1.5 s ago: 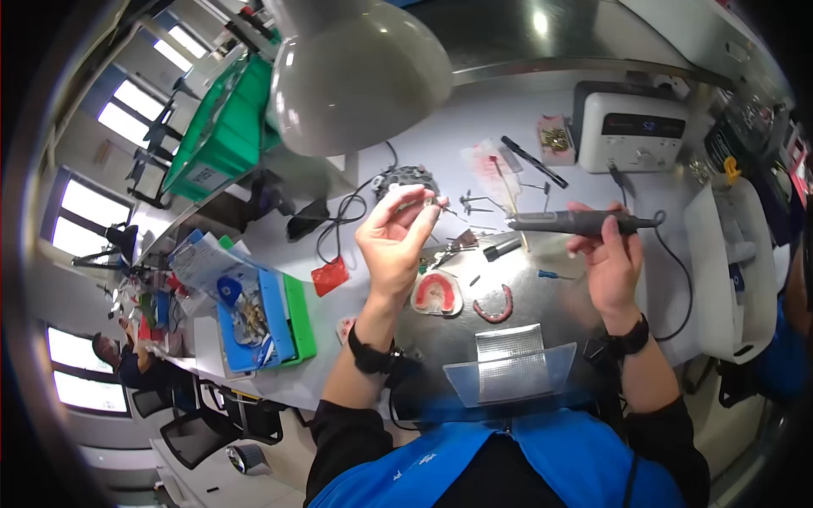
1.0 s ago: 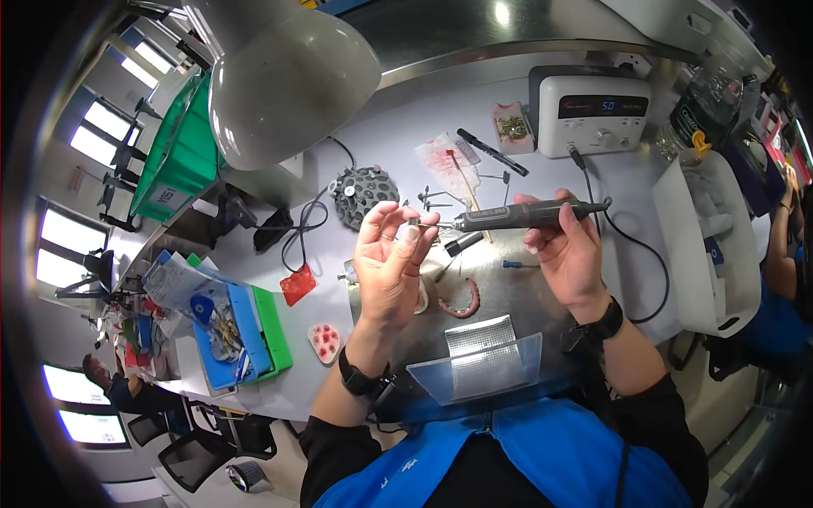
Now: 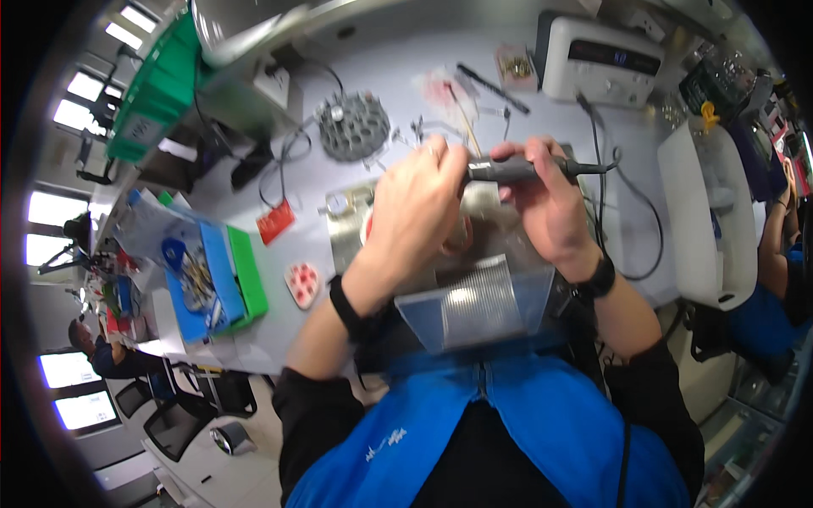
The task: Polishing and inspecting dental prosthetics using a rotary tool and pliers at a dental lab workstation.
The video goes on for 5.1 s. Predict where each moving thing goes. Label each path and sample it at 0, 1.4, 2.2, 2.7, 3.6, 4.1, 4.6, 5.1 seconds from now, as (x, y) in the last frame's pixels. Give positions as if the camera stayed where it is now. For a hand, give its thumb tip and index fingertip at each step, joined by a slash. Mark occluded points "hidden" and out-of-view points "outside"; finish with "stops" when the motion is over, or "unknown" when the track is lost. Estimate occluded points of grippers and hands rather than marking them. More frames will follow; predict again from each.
dark gray rotary handpiece: (518, 169) (509, 184) (538, 183) (536, 229) (529, 237) (525, 243) (522, 248) (528, 239)
gray polishing wheel bit: hidden hidden (522, 185) (516, 246) (508, 254) (506, 259) (502, 264) (506, 253)
denture arch with pink gum and gold framework: (464, 241) hidden (456, 225) (467, 241) (471, 250) (473, 253) (469, 253) (459, 245)
left hand: (456, 183)/(454, 161) (472, 243)/(478, 234) (477, 253)/(472, 233) (487, 275)/(478, 250) (486, 280)/(476, 258) (485, 281)/(477, 259) (484, 282)/(471, 265) (486, 280)/(475, 256)
right hand: (542, 148)/(531, 156) (492, 221)/(495, 205) (539, 193)/(519, 164) (505, 251)/(547, 218) (506, 257)/(544, 227) (509, 261)/(541, 231) (509, 264)/(539, 233) (508, 256)/(545, 226)

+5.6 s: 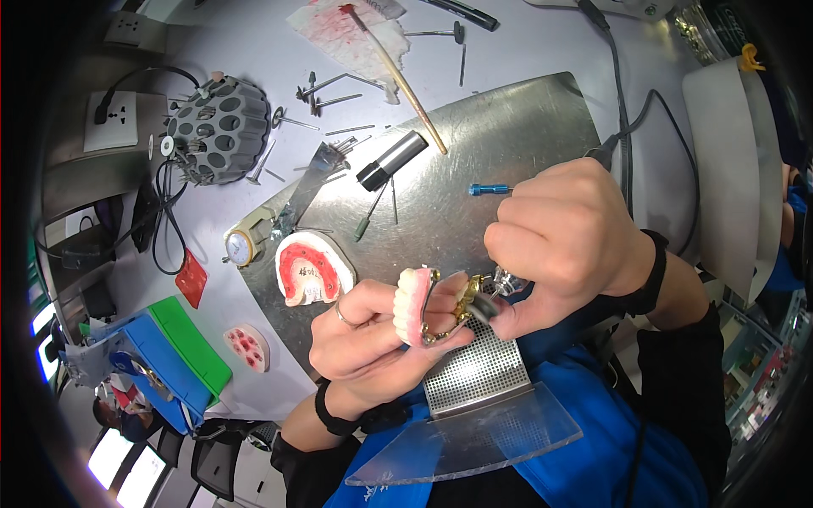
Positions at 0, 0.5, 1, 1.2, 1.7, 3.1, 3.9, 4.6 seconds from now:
dark gray rotary handpiece: (512, 277) (529, 255) (514, 272) (508, 275) (502, 280) (504, 274) (521, 249) (509, 273)
gray polishing wheel bit: (483, 307) (499, 283) (484, 299) (480, 303) (473, 307) (475, 300) (488, 274) (479, 302)
denture arch with pink gum and gold framework: (426, 315) (433, 326) (429, 310) (426, 303) (433, 299) (433, 296) (422, 279) (436, 281)
left hand: (462, 332)/(447, 303) (476, 337)/(448, 320) (473, 332)/(446, 312) (470, 326)/(443, 313) (466, 328)/(438, 319) (465, 320)/(441, 312) (441, 314)/(438, 282) (447, 328)/(435, 239)
right hand: (502, 299)/(543, 247) (494, 274)/(553, 234) (489, 300)/(545, 247) (491, 303)/(542, 250) (503, 297)/(539, 256) (501, 287)/(539, 247) (494, 272)/(549, 230) (481, 292)/(543, 252)

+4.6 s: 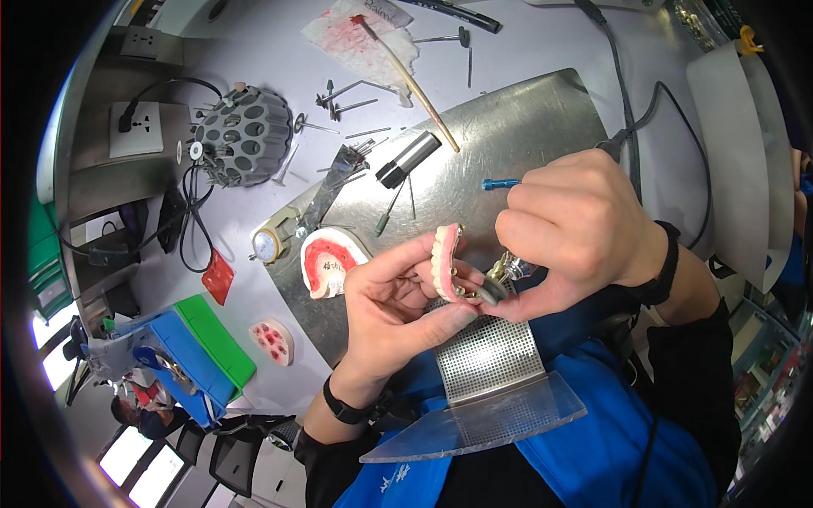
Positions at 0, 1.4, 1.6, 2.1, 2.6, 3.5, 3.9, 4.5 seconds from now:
dark gray rotary handpiece: (520, 263) (509, 271) (508, 272) (509, 266) (506, 271) (518, 264) (508, 276) (510, 272)
denture arch with pink gum and gold framework: (451, 272) (459, 290) (458, 292) (454, 288) (455, 288) (456, 288) (460, 291) (465, 288)
left hand: (462, 316)/(449, 232) (478, 313)/(460, 303) (477, 315)/(460, 296) (473, 315)/(460, 291) (477, 314)/(460, 293) (460, 315)/(458, 296) (477, 318)/(465, 298) (481, 315)/(466, 302)
right hand: (494, 283)/(551, 241) (510, 284)/(545, 246) (508, 287)/(546, 245) (504, 284)/(549, 241) (503, 280)/(543, 244) (500, 286)/(545, 244) (509, 290)/(546, 248) (499, 292)/(545, 247)

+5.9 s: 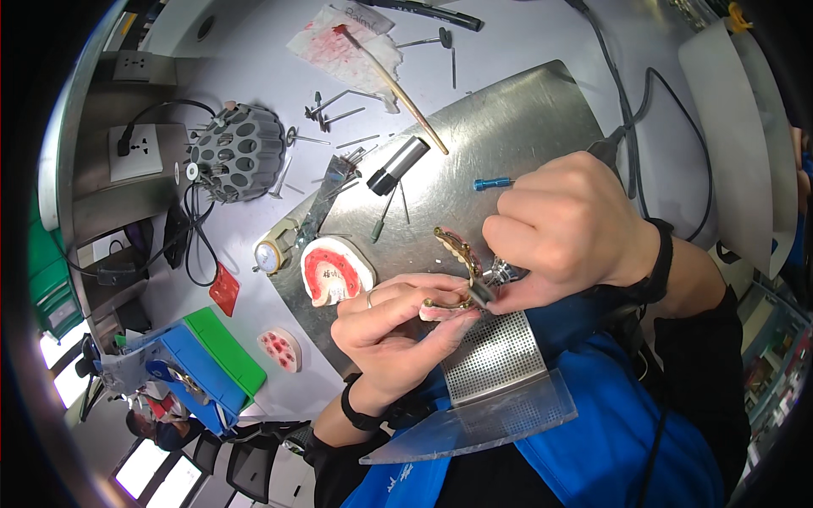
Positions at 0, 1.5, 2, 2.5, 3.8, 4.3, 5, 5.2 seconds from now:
dark gray rotary handpiece: (507, 269) (501, 270) (498, 274) (498, 277) (528, 256) (523, 267) (547, 164) (528, 127)
gray polishing wheel bit: (480, 293) (470, 297) (468, 301) (468, 306) (497, 289) (493, 297) (506, 183) (482, 129)
denture arch with pink gum and gold framework: (464, 286) (470, 255) (470, 256) (471, 259) (461, 274) (452, 276) (434, 216) (442, 204)
left hand: (473, 316)/(459, 300) (480, 310)/(459, 283) (483, 316)/(457, 279) (480, 313)/(453, 296) (467, 318)/(482, 288) (466, 318)/(482, 283) (431, 275)/(452, 252) (441, 257)/(453, 240)
right hand: (500, 287)/(542, 243) (467, 314)/(530, 258) (463, 315)/(535, 262) (464, 317)/(537, 264) (495, 292)/(548, 236) (490, 299)/(551, 242) (529, 182)/(563, 163) (507, 146)/(531, 126)

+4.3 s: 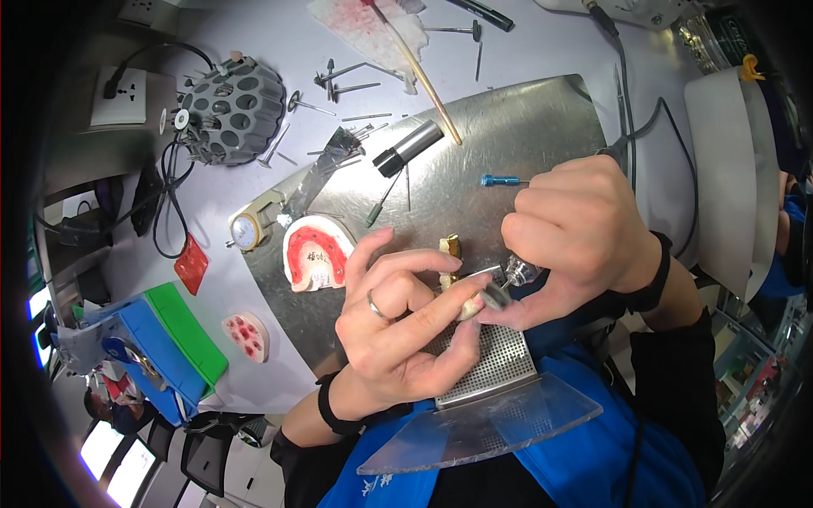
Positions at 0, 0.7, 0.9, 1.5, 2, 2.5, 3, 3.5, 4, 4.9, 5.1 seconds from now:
dark gray rotary handpiece: (523, 268) (558, 171) (539, 133) (603, 117) (603, 117) (603, 117) (603, 117) (603, 117) (603, 117) (532, 205) (538, 217)
gray polishing wheel bit: (494, 296) (521, 182) (499, 127) hidden hidden hidden hidden hidden hidden (495, 225) (508, 242)
denture arch with pink gum and gold framework: (452, 271) (436, 209) (448, 199) (433, 189) (416, 191) (407, 183) (421, 190) (425, 210) stops
slim denture arch with gold bar: hidden hidden hidden hidden hidden hidden (786, 164) (536, 275) (420, 247) (437, 283) (445, 287)
left hand: (461, 316)/(486, 280) (422, 268)/(450, 247) (434, 251)/(452, 234) (426, 238)/(429, 226) (412, 236)/(416, 229) (398, 230)/(407, 218) (400, 242)/(411, 205) (465, 308)/(462, 203) (431, 255)/(426, 237) (421, 302)/(416, 283) (439, 304)/(430, 287)
right hand: (489, 298)/(558, 245) (546, 185)/(576, 171) (520, 147)/(544, 132) (760, 164)/(756, 151) (682, 140)/(680, 127) (705, 176)/(698, 167) (793, 175)/(789, 156) (573, 242)/(571, 218) (468, 238)/(476, 243) (500, 250)/(532, 186) (496, 256)/(550, 205)

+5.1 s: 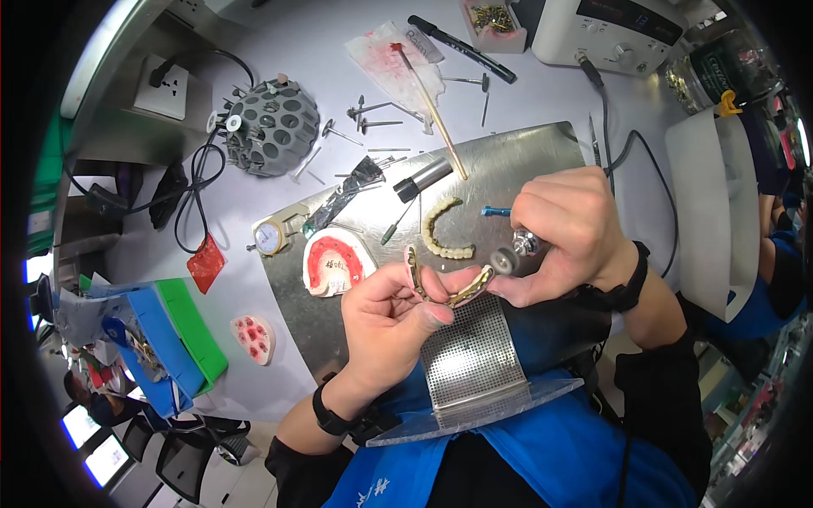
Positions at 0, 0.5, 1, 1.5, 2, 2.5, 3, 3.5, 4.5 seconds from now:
dark gray rotary handpiece: (530, 240) (528, 255) (522, 258) (522, 265) (528, 258) (520, 273) (517, 270) (506, 284) (514, 271)
gray polishing wheel bit: (504, 260) (501, 275) (495, 279) (495, 287) (500, 278) (493, 295) (490, 291) (478, 306) (486, 292)
slim denture arch with gold bar: (450, 296) (450, 302) (448, 302) (446, 306) (442, 312) (443, 317) (440, 313) (442, 309) (435, 312)
left hand: (444, 310)/(437, 296) (447, 315)/(438, 301) (445, 319)/(442, 301) (445, 320)/(442, 309) (436, 328)/(433, 318) (454, 330)/(442, 324) (458, 324)/(431, 327) (456, 316)/(449, 313) (444, 323)/(439, 317)
right hand: (494, 273)/(540, 230) (491, 285)/(544, 241) (491, 285)/(545, 243) (491, 285)/(544, 245) (490, 287)/(552, 242) (492, 292)/(546, 252) (489, 291)/(543, 252) (492, 298)/(531, 263) (496, 301)/(540, 258)

